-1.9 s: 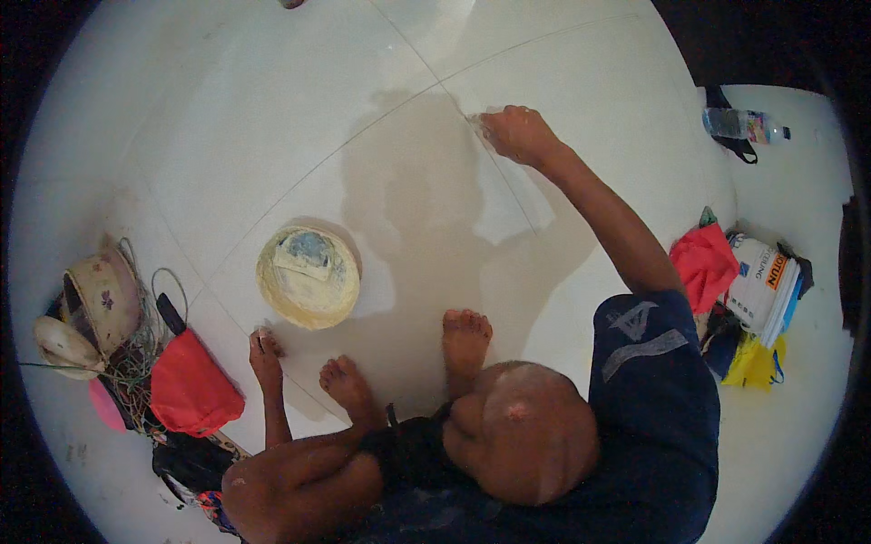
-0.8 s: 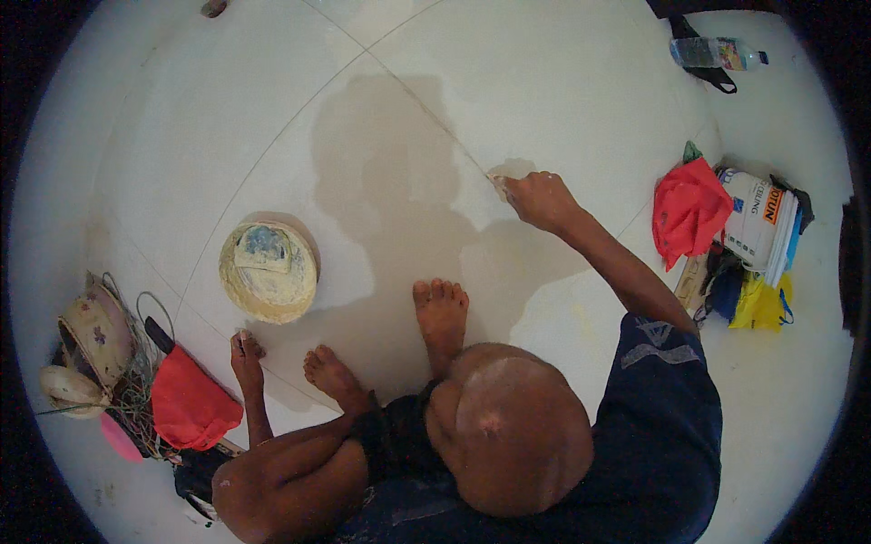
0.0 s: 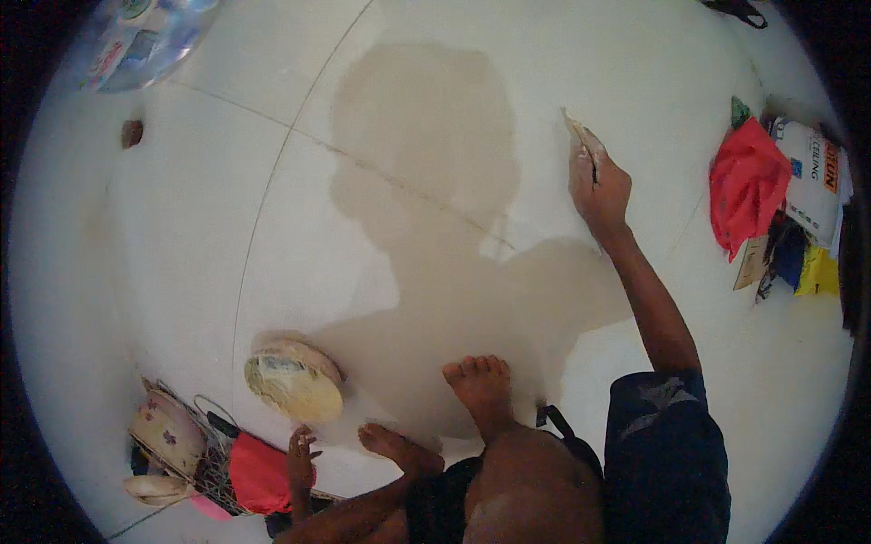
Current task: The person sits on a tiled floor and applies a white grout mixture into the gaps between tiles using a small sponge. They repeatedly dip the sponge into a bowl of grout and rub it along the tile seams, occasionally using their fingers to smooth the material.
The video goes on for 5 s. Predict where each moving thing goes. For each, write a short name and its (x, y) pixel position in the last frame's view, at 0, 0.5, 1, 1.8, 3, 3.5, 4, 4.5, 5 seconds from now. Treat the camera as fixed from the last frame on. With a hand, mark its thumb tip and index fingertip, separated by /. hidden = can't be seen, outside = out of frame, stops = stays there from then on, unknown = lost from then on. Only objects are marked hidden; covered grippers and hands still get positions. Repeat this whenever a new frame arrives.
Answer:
grout-coated plastic bowl: (293, 381) (293, 381) (293, 381) (293, 381) (309, 392) (298, 383) (301, 380) (328, 399) (331, 394)
flat grout sponge pad: (282, 366) (282, 366) (282, 366) (282, 366) (282, 366) (282, 366) (282, 366) (320, 383) (351, 399)
thin scraping stick: (573, 125) (565, 118) (560, 117) (593, 124) (596, 125) (587, 121) (512, 210) stops
left hand: (303, 440)/(304, 429) (297, 443)/(298, 434) (294, 442)/(295, 434) (297, 436)/(295, 416) (302, 435)/(307, 426) (296, 401)/(295, 392) (272, 389)/(270, 360) (290, 408)/(299, 382) (294, 407)/(300, 378)
right hand: (582, 150)/(583, 128) (577, 150)/(579, 125) (572, 146)/(574, 118) (602, 146)/(606, 122) (608, 155)/(610, 132) (591, 147)/(597, 123) (348, 382)/(337, 348) (331, 398)/(327, 360) (361, 412)/(364, 379)

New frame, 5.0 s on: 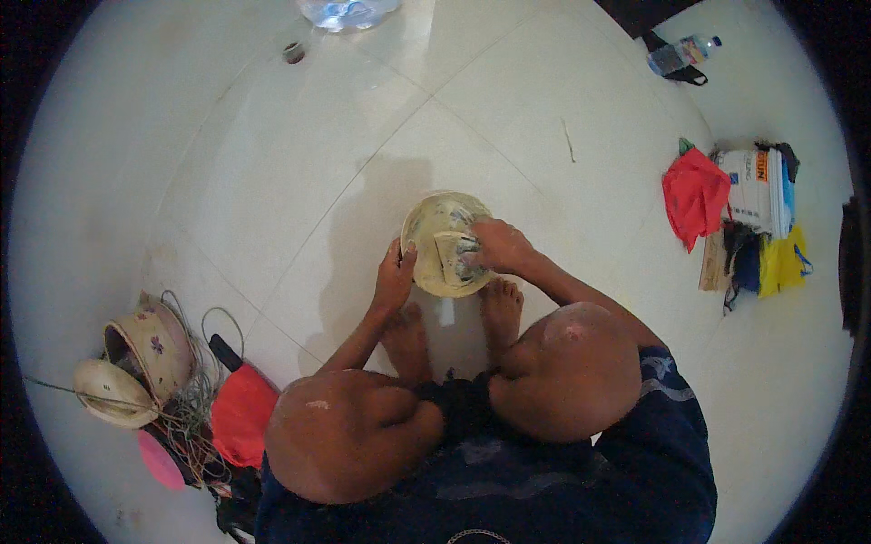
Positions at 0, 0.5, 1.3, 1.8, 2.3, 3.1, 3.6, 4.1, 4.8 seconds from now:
grout-coated plastic bowl: (444, 245) (437, 239) (434, 233) (431, 230) (437, 238) (441, 246) (432, 235) (439, 239) (448, 244)
flat grout sponge pad: (457, 253) (434, 221) (439, 231) (448, 224) (455, 258) (457, 252) (455, 239) (455, 244) (452, 258)
left hand: (412, 246)/(411, 239) (410, 234)/(416, 230) (407, 228)/(403, 224) (406, 226)/(397, 226) (408, 231)/(399, 231) (405, 236)/(406, 236) (394, 228)/(390, 226) (400, 230)/(395, 224) (394, 226)/(397, 220)
right hand: (467, 259)/(474, 236) (454, 233)/(446, 217) (463, 242)/(447, 232) (467, 240)/(470, 238) (461, 267)/(461, 256) (468, 253)/(461, 247) (473, 252)/(474, 246) (461, 254)/(459, 239) (464, 263)/(456, 249)

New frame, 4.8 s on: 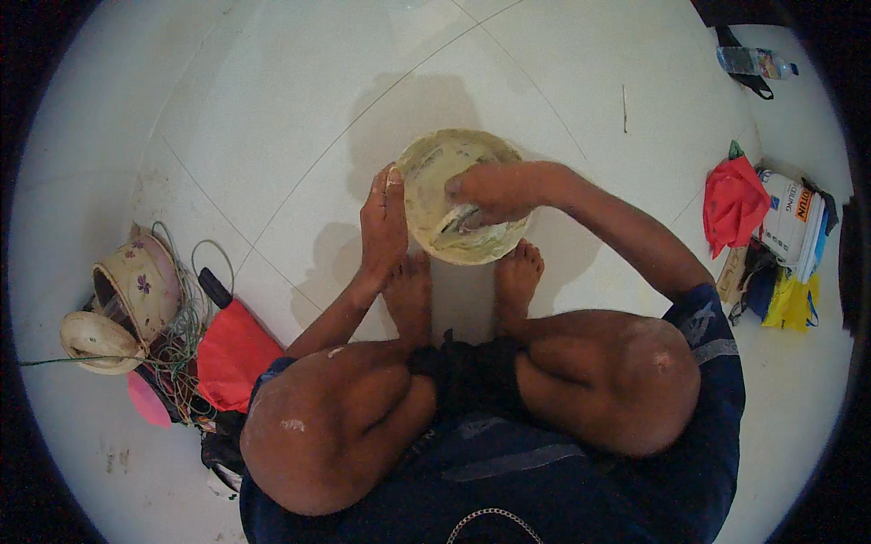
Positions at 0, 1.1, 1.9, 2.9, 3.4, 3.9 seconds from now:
grout-coated plastic bowl: (457, 197) (408, 175) (407, 183) stops
flat grout sponge pad: (457, 218) (524, 165) (573, 160) (570, 145) (615, 167) (594, 162)
left hand: (393, 174)/(400, 165) (346, 178)/(355, 168) (347, 172)/(352, 166) (343, 175)/(353, 172) stops
right hand: (470, 227)/(465, 207) (530, 173)/(528, 161) (582, 187)/(587, 172) (581, 169)/(586, 151) (621, 166)/(633, 168) (601, 154)/(618, 157)

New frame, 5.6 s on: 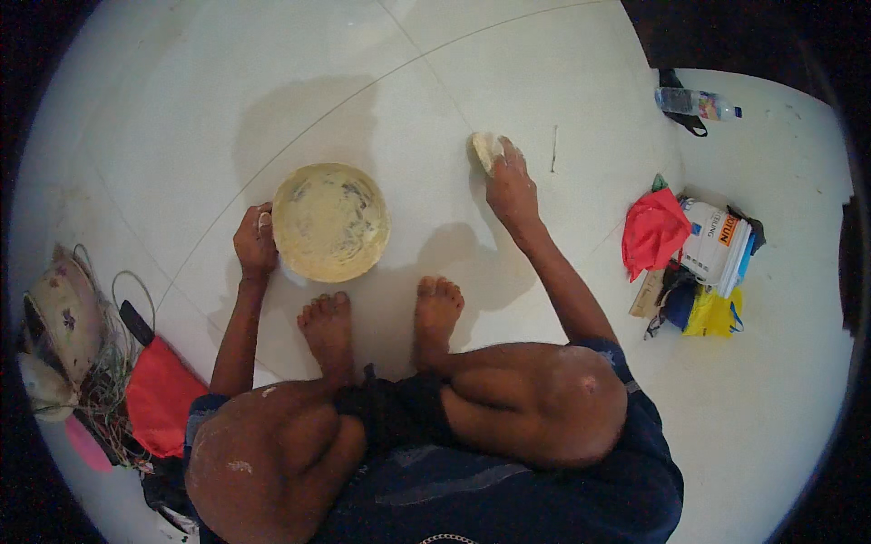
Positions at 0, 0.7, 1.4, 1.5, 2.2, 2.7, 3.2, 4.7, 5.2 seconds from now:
flat grout sponge pad: (486, 151) (483, 131) (467, 117) (468, 114) (456, 104) (445, 76) (473, 136) (437, 88) (451, 75)
right hand: (496, 172)/(499, 156) (495, 149)/(501, 136) (485, 142)/(482, 120) (481, 136)/(479, 120) (476, 125)/(473, 109) (473, 82)/(464, 69) (495, 139)/(482, 118) (456, 112)/(452, 92) (463, 101)/(463, 84)

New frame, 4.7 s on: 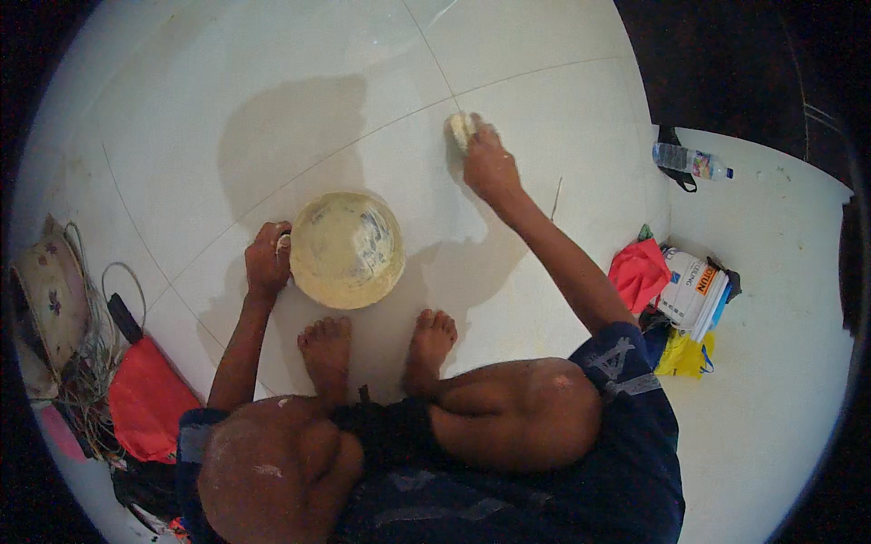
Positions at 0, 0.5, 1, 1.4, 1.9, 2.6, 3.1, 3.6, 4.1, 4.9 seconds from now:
flat grout sponge pad: (461, 131) (471, 119) (460, 121) (460, 113) (466, 102) (457, 90) (474, 137) (511, 211) (544, 311) (419, 242)
left hand: (288, 234)/(287, 226) (290, 234)/(289, 226) (290, 235)/(289, 227) (291, 235)/(289, 227) (290, 233)/(291, 226) (291, 235)/(291, 225) (285, 230)/(284, 223) (280, 226)/(281, 218) (283, 222)/(283, 213) (311, 204)/(312, 193)
right hand: (476, 157)/(475, 136) (485, 148)/(486, 131) (488, 137)/(487, 121) (487, 132)/(488, 114) (482, 126)/(484, 108) (487, 98)/(478, 81) (492, 142)/(483, 129) (510, 206)/(501, 185) (532, 298)/(527, 283) (427, 264)/(417, 243)

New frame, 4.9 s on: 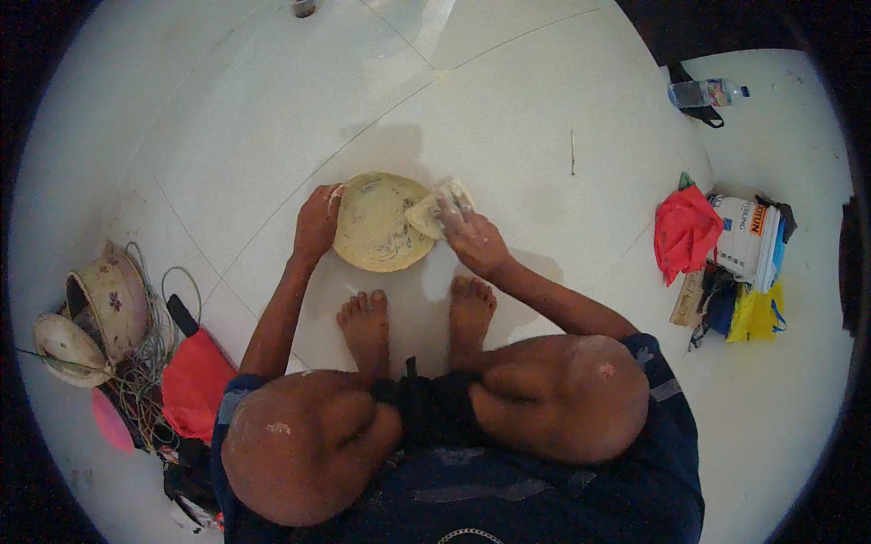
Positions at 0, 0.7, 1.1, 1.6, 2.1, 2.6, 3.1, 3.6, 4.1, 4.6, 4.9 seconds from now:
grout-coated plastic bowl: (382, 223) (382, 223) (352, 230) (282, 260) (177, 237) (190, 203) stops
flat grout sponge pad: (437, 209) (390, 209) (193, 188) stops
thin scraping stick: (572, 152) (572, 152) (579, 140) (579, 132) (358, 209) (227, 269) (257, 241) (311, 180) (392, 116) (432, 91) (445, 85)
left hand: (338, 194)/(340, 188) (339, 196)/(340, 191) (301, 212)/(302, 210) (234, 264)/(232, 261) (172, 278)/(172, 280) (182, 242)/(196, 244) (186, 244)/(190, 240) (187, 247)/(190, 243) (193, 243)/(190, 247) (195, 253)/(183, 255) (190, 264)/(178, 266)
right hand: (454, 235)/(442, 216) (414, 234)/(418, 213) (549, 151)/(569, 146) (577, 145)/(585, 142) (384, 202)/(371, 200) (248, 266)/(255, 258) (283, 237)/(296, 227) (334, 177)/(351, 173) (412, 121)/(424, 119) (452, 96)/(458, 98) (464, 87)/(473, 89)

